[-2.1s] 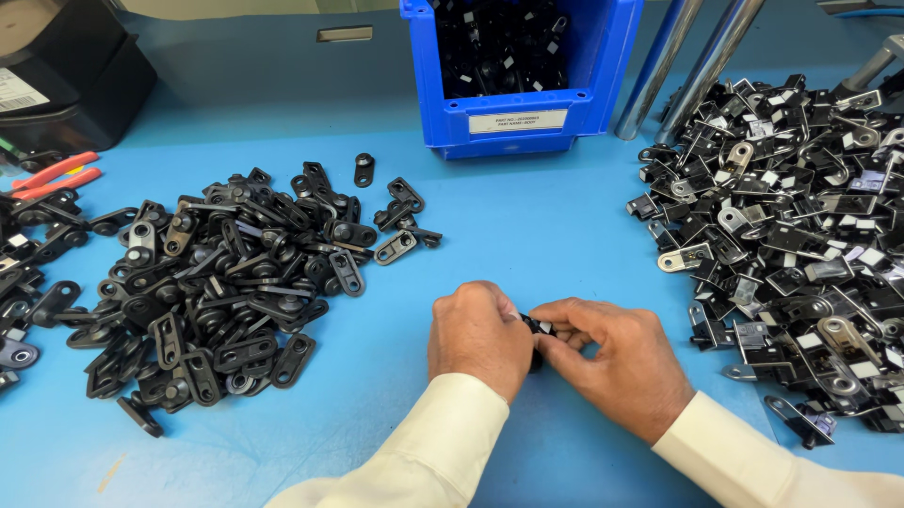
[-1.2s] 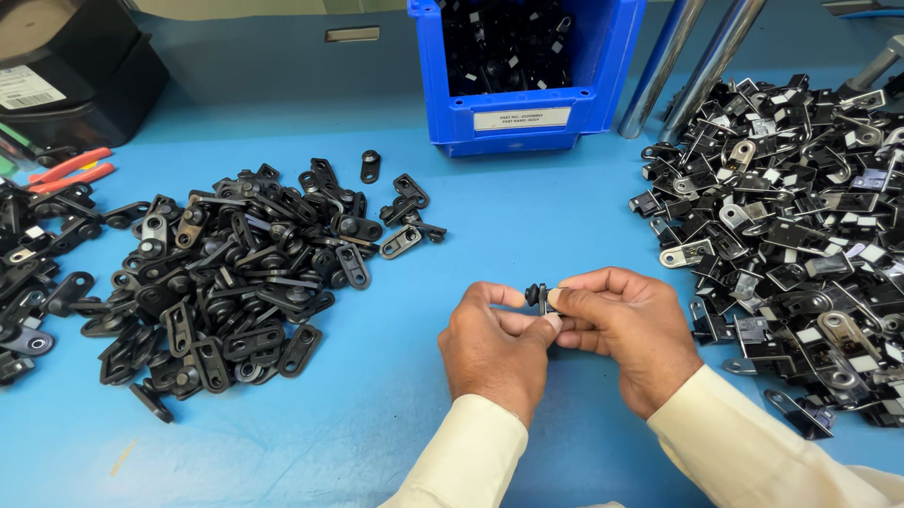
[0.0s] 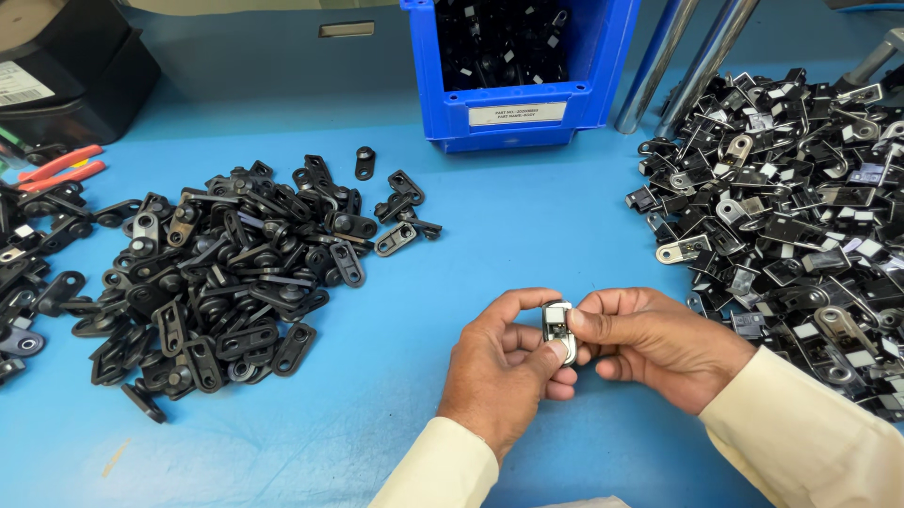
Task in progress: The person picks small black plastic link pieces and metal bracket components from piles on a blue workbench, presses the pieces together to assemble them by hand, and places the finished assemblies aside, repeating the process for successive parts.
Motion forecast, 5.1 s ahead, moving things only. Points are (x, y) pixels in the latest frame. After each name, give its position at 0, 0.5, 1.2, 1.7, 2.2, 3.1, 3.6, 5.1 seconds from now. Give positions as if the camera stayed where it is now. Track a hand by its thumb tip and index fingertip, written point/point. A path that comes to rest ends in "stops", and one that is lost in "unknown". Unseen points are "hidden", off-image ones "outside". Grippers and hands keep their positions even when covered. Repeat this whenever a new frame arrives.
black link and metal bracket assembly: (559, 330) (559, 340) (550, 340) (546, 315) (531, 301) (536, 305) (549, 305) (555, 307)
left hand: (561, 345)/(559, 303) (560, 356)/(544, 313) (538, 353)/(531, 336) (547, 325)/(533, 306) (535, 308)/(525, 302) (548, 317)/(526, 305) (547, 291)/(552, 300) (549, 300)/(545, 306)
right hand: (579, 316)/(575, 334) (576, 330)/(575, 345) (579, 325)/(567, 340) (580, 327)/(567, 340) (570, 338)/(561, 316) (570, 311)/(557, 317) (579, 307)/(569, 323) (566, 302)/(554, 322)

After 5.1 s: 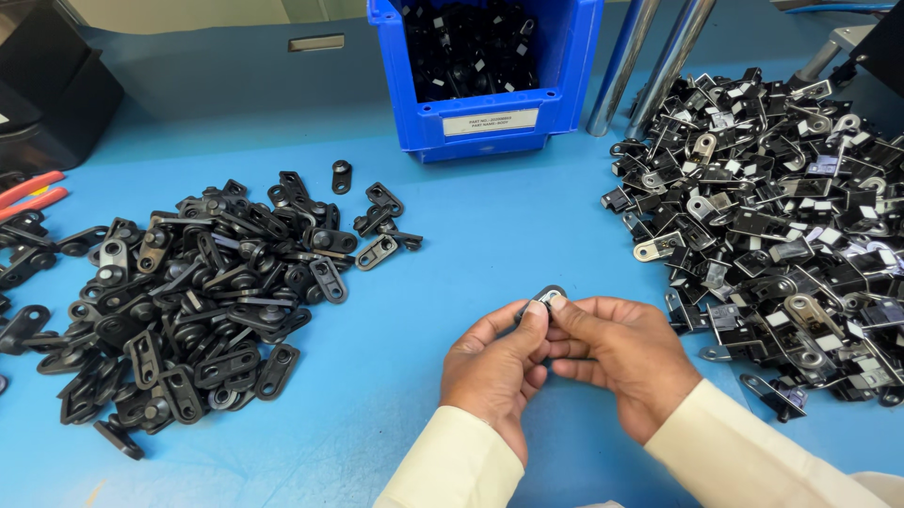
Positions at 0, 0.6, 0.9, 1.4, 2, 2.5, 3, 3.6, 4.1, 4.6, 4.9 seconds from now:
black link and metal bracket assembly: (545, 306) (551, 306) (557, 309) (540, 298) (562, 308) (547, 338) (471, 51) hidden hidden hidden hidden
black plastic oval link: (404, 237) (404, 237) (404, 237) (404, 237) (404, 237) (404, 237) (404, 237) (426, 265) (475, 329) (494, 346) (491, 338)
metal bracket with white pad: hidden hidden hidden hidden hidden hidden hidden hidden (569, 242) (573, 246) (546, 260)
metal bracket with white pad: (616, 199) (616, 199) (616, 199) (616, 199) (616, 199) (616, 199) (611, 194) (606, 190) (597, 175) stops
left hand: (539, 300)/(535, 306) (545, 312)/(552, 312) (558, 317)/(558, 317) (542, 295)/(541, 311) (565, 334)/(542, 294) (542, 357)/(535, 339) (390, 272)/(383, 250) (424, 270)/(414, 243) (469, 314)/(464, 313) (487, 337)/(480, 329) (485, 324)/(467, 311)
right hand: (556, 301)/(545, 322) (575, 316)/(566, 328) (576, 320)/(566, 333) (562, 325)/(559, 324) (574, 316)/(558, 293) (556, 341)/(551, 341) (603, 193)/(596, 181) (603, 205)/(608, 173) (604, 225)/(603, 211) (559, 245)/(575, 227) (537, 276)/(533, 245)

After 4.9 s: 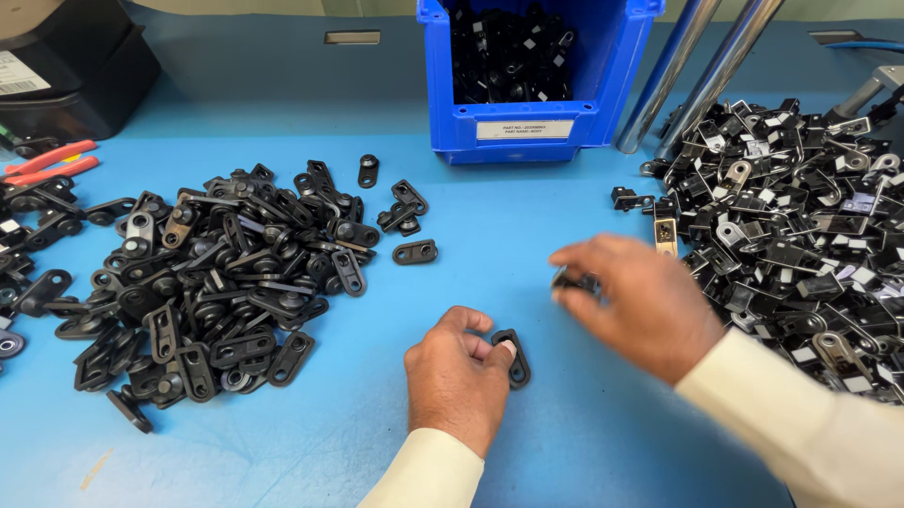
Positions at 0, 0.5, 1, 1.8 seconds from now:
black plastic oval link: (511, 357) (514, 351) (546, 354) (573, 369)
metal bracket with white pad: (576, 284) (555, 333) (570, 342) (586, 357)
left hand: (509, 343)/(491, 327) (511, 337)/(499, 336) (533, 337)/(531, 347) (554, 337)/(557, 342)
right hand: (566, 298)/(563, 266) (555, 348)/(554, 308) (569, 359)/(573, 331) (591, 375)/(580, 332)

